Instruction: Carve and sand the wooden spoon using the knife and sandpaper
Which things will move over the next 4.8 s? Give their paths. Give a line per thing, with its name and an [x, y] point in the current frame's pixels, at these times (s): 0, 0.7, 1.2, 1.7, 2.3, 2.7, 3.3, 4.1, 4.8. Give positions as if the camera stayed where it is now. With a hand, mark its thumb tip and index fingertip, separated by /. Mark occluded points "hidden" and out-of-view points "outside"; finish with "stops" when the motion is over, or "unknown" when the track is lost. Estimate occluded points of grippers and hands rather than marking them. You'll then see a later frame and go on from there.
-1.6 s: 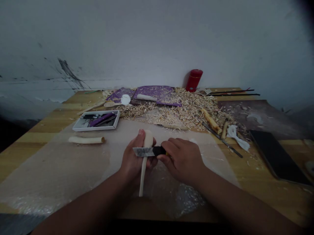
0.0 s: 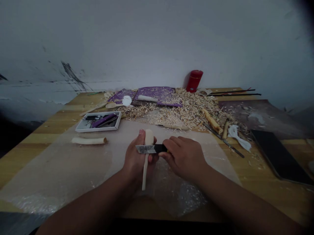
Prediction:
carved wooden spoon: [146, 159] [144, 153] [156, 158] [166, 147] [173, 170] [183, 155] [168, 157] [154, 143] [155, 142]
yellow and black utility knife: [161, 149] [171, 137] [168, 139] [180, 134] [180, 136] [188, 130] [184, 134] [168, 149] [171, 145]
left hand: [144, 131]/[154, 141] [144, 128]/[152, 137] [159, 137]/[161, 132] [174, 151]/[173, 135] [184, 165]/[174, 138] [187, 166]/[173, 134] [180, 158]/[170, 131] [163, 155]/[161, 128] [161, 156]/[161, 131]
right hand: [161, 153]/[167, 151] [171, 142]/[171, 140] [169, 143]/[170, 145] [172, 140]/[175, 142] [173, 145]/[173, 145] [177, 134]/[178, 133] [174, 136]/[174, 125] [165, 154]/[169, 150] [168, 152]/[173, 145]

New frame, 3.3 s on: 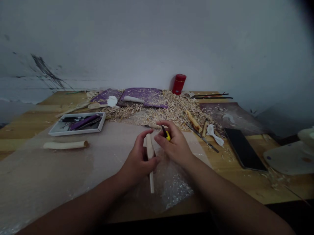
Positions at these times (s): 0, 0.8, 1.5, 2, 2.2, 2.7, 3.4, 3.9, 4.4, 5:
carved wooden spoon: [151, 157] [138, 144] [139, 143] [136, 149] [137, 139] [138, 142] [137, 139] [137, 139] [138, 141] [140, 141]
yellow and black utility knife: [166, 134] [152, 149] [155, 145] [163, 136] [152, 145] [153, 146] [151, 146] [149, 148] [153, 146] [154, 145]
left hand: [161, 157]/[154, 131] [146, 155]/[145, 129] [144, 156]/[145, 132] [140, 155]/[142, 131] [141, 152]/[142, 129] [141, 156]/[144, 131] [144, 151]/[142, 129] [147, 149]/[140, 128] [143, 155]/[144, 137] [147, 158]/[146, 141]
right hand: [157, 137]/[158, 126] [148, 154]/[153, 150] [151, 152]/[157, 145] [162, 138]/[163, 134] [148, 151]/[153, 148] [150, 152]/[155, 147] [147, 152]/[153, 150] [146, 152]/[154, 153] [149, 152]/[156, 150] [151, 151]/[157, 147]

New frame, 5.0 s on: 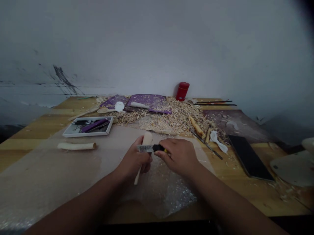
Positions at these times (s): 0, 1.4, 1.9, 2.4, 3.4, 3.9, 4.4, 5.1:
carved wooden spoon: [146, 144] [146, 144] [147, 143] [141, 148] [145, 146] [145, 148] [148, 143] [147, 143]
yellow and black utility knife: [159, 148] [160, 148] [161, 146] [164, 141] [188, 125] [159, 146] stops
left hand: [152, 161]/[151, 144] [153, 158]/[154, 141] [154, 161]/[156, 144] [152, 156]/[153, 142] [152, 160]/[150, 146] [154, 157]/[150, 153] [152, 162]/[147, 160] [154, 163]/[152, 151]
right hand: [156, 154]/[161, 150] [157, 152]/[162, 150] [159, 152]/[164, 146] [162, 144]/[164, 143] [181, 128]/[183, 130] [157, 150]/[162, 150] [158, 150]/[164, 147] [159, 151]/[165, 147]

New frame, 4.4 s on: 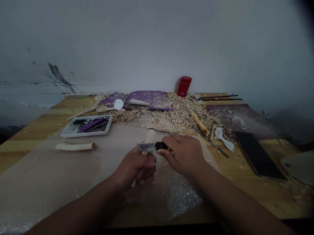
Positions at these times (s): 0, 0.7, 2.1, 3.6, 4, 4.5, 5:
carved wooden spoon: [148, 143] [147, 143] [148, 155] [143, 154] [144, 155] [147, 146] [143, 153]
left hand: [153, 164]/[147, 161] [154, 166]/[153, 152] [141, 136]/[152, 146] [143, 141]/[151, 149] [144, 142]/[151, 154] [144, 144]/[137, 169] [145, 142]/[139, 164]
right hand: [159, 151]/[165, 146] [160, 152]/[166, 146] [158, 152]/[166, 151] [154, 154]/[162, 152] [158, 154]/[165, 151] [158, 154]/[166, 149] [155, 152]/[163, 150]

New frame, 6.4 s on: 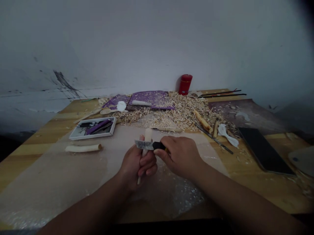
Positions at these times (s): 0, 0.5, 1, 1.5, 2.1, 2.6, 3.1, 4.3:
carved wooden spoon: [145, 152] [146, 154] [133, 152] [143, 152] [146, 154] [146, 149] [151, 155] [163, 148]
yellow and black utility knife: [159, 146] [159, 147] [211, 108] [159, 147] [159, 148] [186, 122] [177, 134] [179, 132]
left hand: [144, 138]/[143, 160] [144, 139]/[147, 160] [135, 140]/[144, 146] [141, 138]/[141, 159] [144, 140]/[143, 164] [144, 139]/[155, 146] [149, 142]/[164, 147] [163, 147]/[169, 148]
right hand: [156, 150]/[165, 148] [157, 152]/[166, 149] [197, 116]/[198, 122] [156, 152]/[165, 149] [157, 152]/[165, 149] [188, 122]/[192, 127] [170, 144]/[166, 132] [171, 138]/[167, 132]

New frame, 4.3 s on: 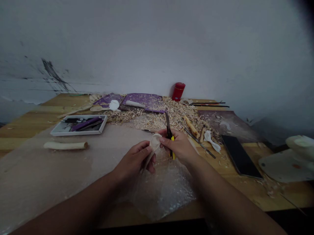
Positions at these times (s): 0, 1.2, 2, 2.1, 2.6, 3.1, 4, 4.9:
carved wooden spoon: [153, 149] [145, 139] [153, 147] [152, 144] [144, 132] [146, 136] stops
yellow and black utility knife: [170, 134] [159, 141] [173, 129] [173, 128] [156, 144] [154, 148] [156, 142] [154, 145]
left hand: [153, 148]/[158, 149] [147, 143]/[148, 139] [153, 156]/[157, 155] [152, 153]/[156, 153] [147, 156]/[148, 146] [149, 155]/[149, 151] [150, 152]/[148, 152] [150, 149]/[146, 152]
right hand: [161, 139]/[158, 134] [149, 150]/[146, 139] [162, 134]/[160, 129] [164, 130]/[162, 120] [151, 148]/[155, 148] [149, 153]/[156, 151] [152, 147]/[160, 144] [148, 149]/[157, 148]

